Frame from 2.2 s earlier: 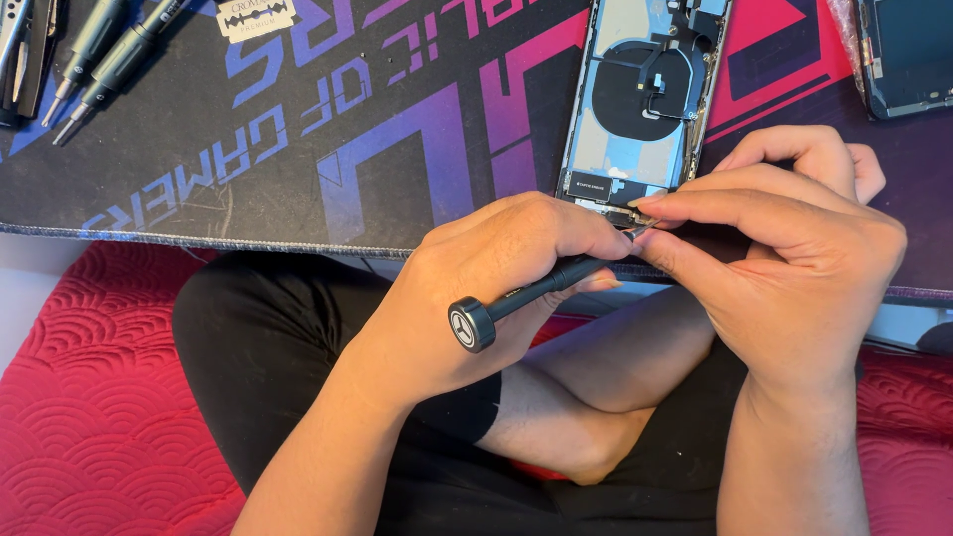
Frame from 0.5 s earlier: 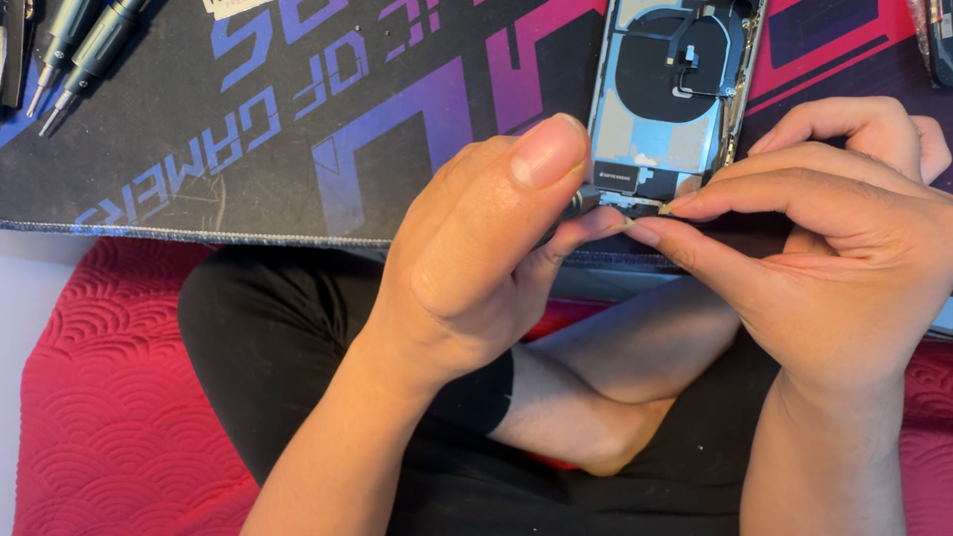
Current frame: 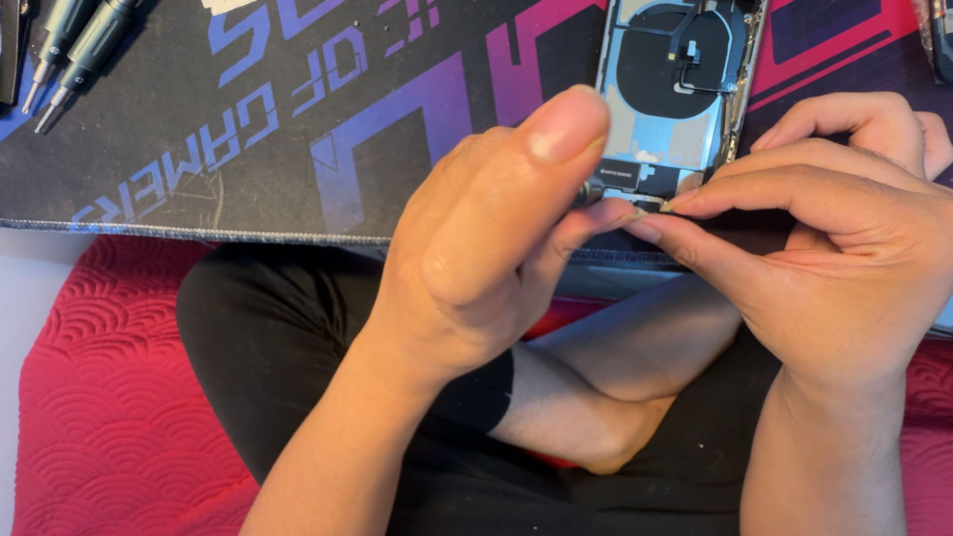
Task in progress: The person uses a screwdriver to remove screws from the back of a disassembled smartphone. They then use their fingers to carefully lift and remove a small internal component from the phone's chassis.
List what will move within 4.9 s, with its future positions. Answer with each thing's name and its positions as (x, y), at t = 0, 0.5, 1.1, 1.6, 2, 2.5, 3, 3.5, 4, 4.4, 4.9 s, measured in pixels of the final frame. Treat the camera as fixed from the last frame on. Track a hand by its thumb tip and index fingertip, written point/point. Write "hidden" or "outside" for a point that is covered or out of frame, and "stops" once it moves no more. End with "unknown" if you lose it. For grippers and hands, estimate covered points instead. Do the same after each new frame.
dark precision screwdriver with Y-marked cap: (587, 194) hidden hidden hidden hidden hidden hidden hidden hidden (336, 194) (278, 148)
left hand: (603, 197)/(578, 132) (696, 199)/(710, 137) (756, 115)/(859, 71) (713, 96)/(860, 70) (684, 97)/(860, 70) (688, 113)/(875, 76) (687, 119)/(884, 70) (720, 155)/(803, 104) (710, 138)/(930, 167) (474, 157)/(300, 5) (334, 124)/(324, 102)
right hand: (623, 205)/(689, 188) (640, 215)/(690, 205) (642, 206)/(694, 215) (642, 206)/(702, 217) (641, 199)/(694, 211) (687, 181)/(717, 259) (663, 185)/(699, 214) (690, 191)/(709, 241) (752, 140)/(750, 172) (635, 210)/(682, 192) (698, 197)/(727, 218)

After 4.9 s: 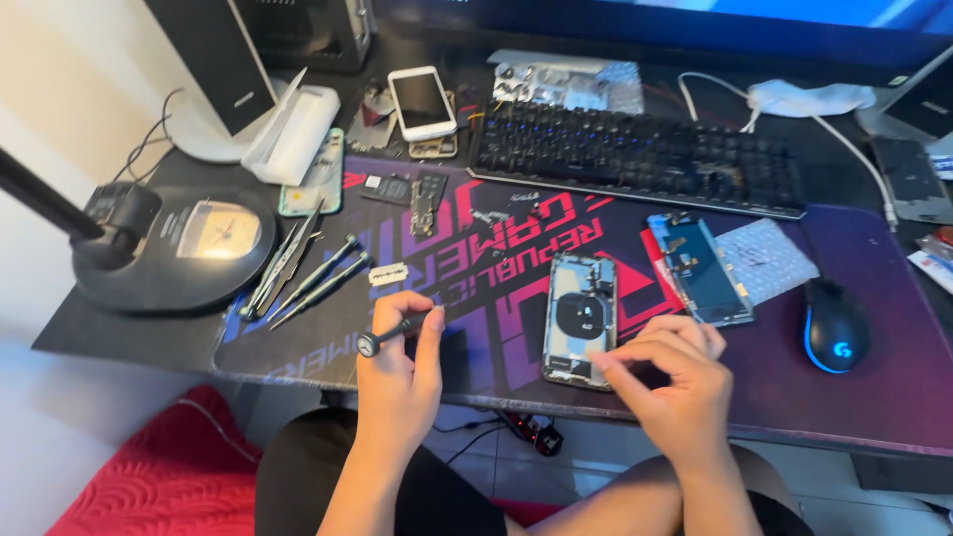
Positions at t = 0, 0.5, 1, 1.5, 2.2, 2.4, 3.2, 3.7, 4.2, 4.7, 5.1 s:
dark precision screwdriver with Y-marked cap: (405, 326) (412, 315) (420, 316) (516, 370) (536, 381) (531, 381) (532, 379) (530, 378) (519, 371) (499, 368) (500, 370)
left hand: (433, 317)/(427, 309) (436, 305)/(432, 302) (443, 305)/(438, 302) (547, 366)/(547, 352) (552, 381)/(567, 372) (553, 380)/(566, 371) (561, 379)/(563, 370) (560, 379)/(562, 367) (550, 373)/(554, 359) (529, 367)/(522, 363) (529, 370)/(522, 363)
right hand: (593, 357)/(608, 367) (595, 352)/(610, 356) (590, 352)/(603, 361) (578, 358)/(588, 344) (587, 354)/(584, 354) (587, 355)/(586, 352) (585, 355)/(586, 353) (586, 354)/(584, 351) (575, 361)/(587, 354) (568, 371)/(592, 349) (567, 372)/(592, 348)

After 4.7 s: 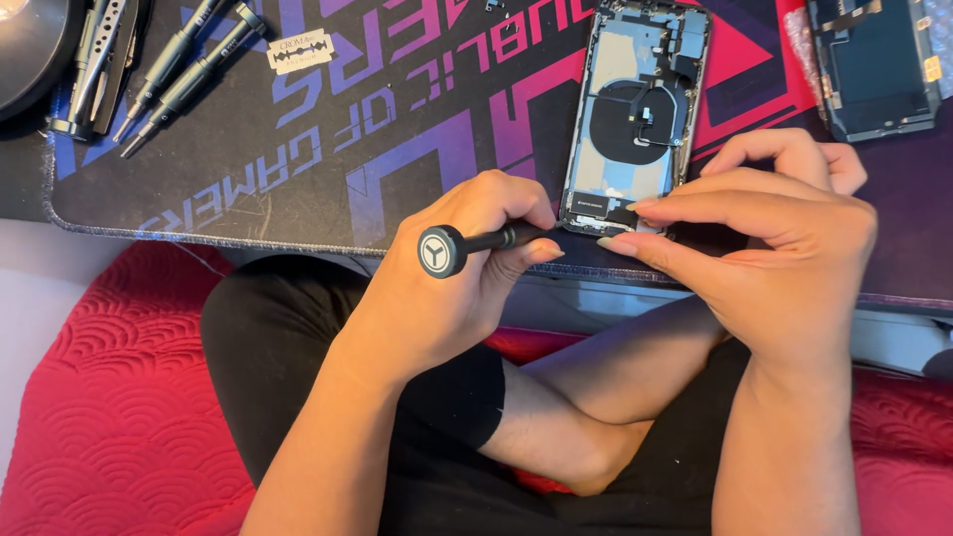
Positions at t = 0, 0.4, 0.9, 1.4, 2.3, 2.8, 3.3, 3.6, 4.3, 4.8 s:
dark precision screwdriver with Y-marked cap: (499, 238) (501, 242) (505, 235) (594, 172) hidden hidden hidden hidden hidden (313, 122)
left hand: (550, 237)/(537, 229) (550, 242)/(537, 229) (553, 235)/(540, 230) (578, 200)/(613, 36) (648, 143)/(718, 141) (649, 188)/(746, 134) (625, 204)/(741, 194) (655, 202)/(740, 195) (615, 219)/(652, 150) (355, 113)/(359, 164)
right hand: (608, 230)/(652, 197) (605, 230)/(652, 195) (605, 229)/(652, 193) (605, 231)/(643, 194) (602, 231)/(642, 213) (610, 248)/(639, 222) (612, 256)/(639, 244) (611, 254)/(638, 240) (619, 235)/(648, 206) (615, 237)/(651, 209)

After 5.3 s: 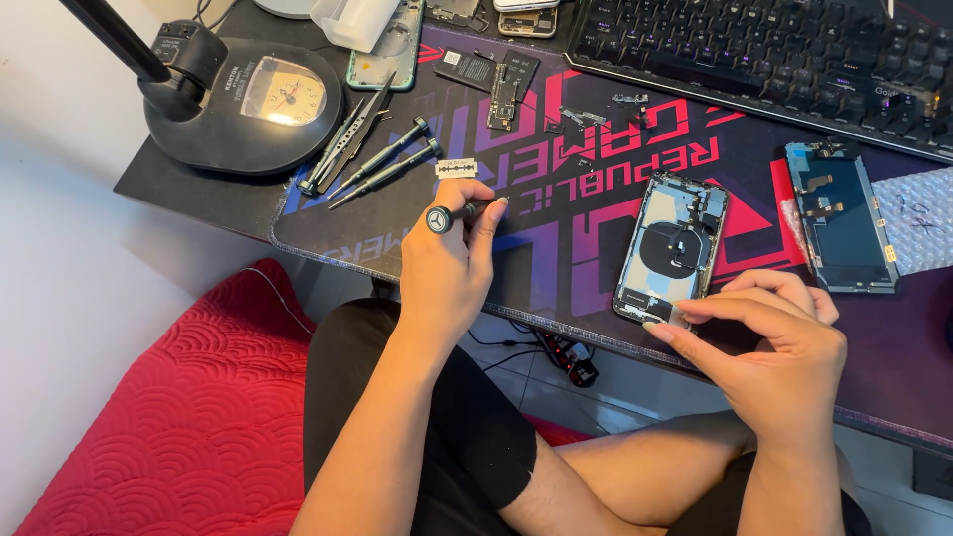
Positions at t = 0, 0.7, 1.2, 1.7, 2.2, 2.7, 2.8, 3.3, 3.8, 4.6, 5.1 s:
dark precision screwdriver with Y-marked cap: (469, 210) (621, 321) (627, 335) (625, 333) (615, 329) (483, 198) (465, 206) (428, 172) stops
gray-green precision screwdriver: (387, 176) (387, 176) (387, 176) (387, 176) (387, 176) (387, 176) (387, 176) (411, 173) (474, 166) (554, 237) (625, 283)
left hand: (494, 208)/(487, 205) (661, 329)/(664, 312) (669, 346)/(669, 335) (666, 347)/(667, 332) (655, 344)/(656, 328) (440, 212)/(461, 197) (441, 221)/(438, 202) (400, 173)/(387, 177) (428, 165)/(452, 160) (578, 248)/(536, 211) (648, 307)/(595, 242)
right hand: (656, 326)/(686, 311) (666, 317)/(678, 293) (670, 313)/(679, 313) (673, 313)/(678, 315) (673, 313)/(678, 316) (666, 318)/(681, 324) (668, 323)/(677, 336) (664, 335)/(672, 343) (669, 324)/(675, 333) (667, 316)/(674, 328) (655, 318)/(672, 321)

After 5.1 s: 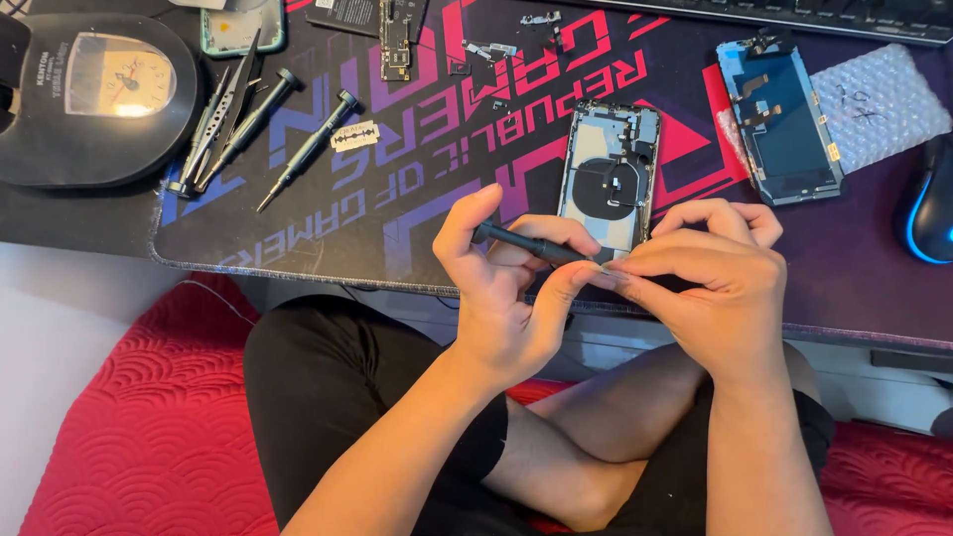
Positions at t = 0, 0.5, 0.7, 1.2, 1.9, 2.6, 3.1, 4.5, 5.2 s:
gray-green precision screwdriver: (542, 249) (550, 246) (549, 245) (549, 245) (499, 238) (507, 241) (512, 249) hidden hidden
left hand: (582, 265)/(507, 204) (589, 263)/(520, 201) (586, 260)/(519, 201) (588, 263)/(518, 202) (533, 250)/(473, 214) (536, 254)/(487, 224) (539, 266)/(493, 238) (606, 244)/(625, 187) (595, 212)/(636, 183)
right hand: (598, 269)/(616, 270) (596, 269)/(617, 275) (598, 267)/(616, 274) (598, 275)/(622, 266) (589, 270)/(623, 259) (589, 269)/(623, 261) (589, 270)/(623, 256) (602, 250)/(625, 257) (593, 258)/(622, 256)

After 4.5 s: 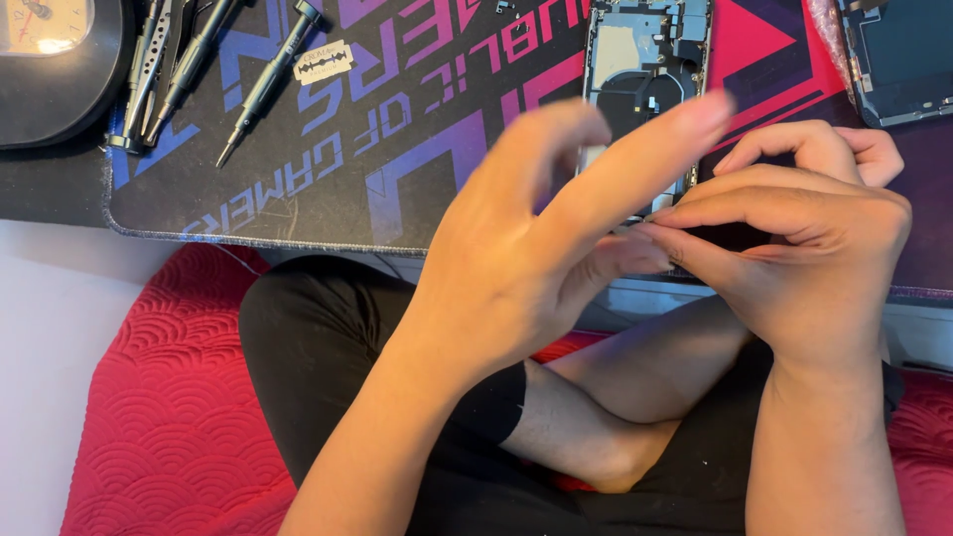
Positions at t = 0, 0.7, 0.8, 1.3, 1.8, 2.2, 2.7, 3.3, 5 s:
left hand: (650, 202)/(688, 127) (641, 165)/(713, 121) (623, 138)/(699, 125) (675, 182)/(669, 119) (633, 148)/(683, 142) (640, 158)/(681, 151) (649, 157)/(694, 127) (613, 155)/(674, 143) (204, 61)/(178, 19)

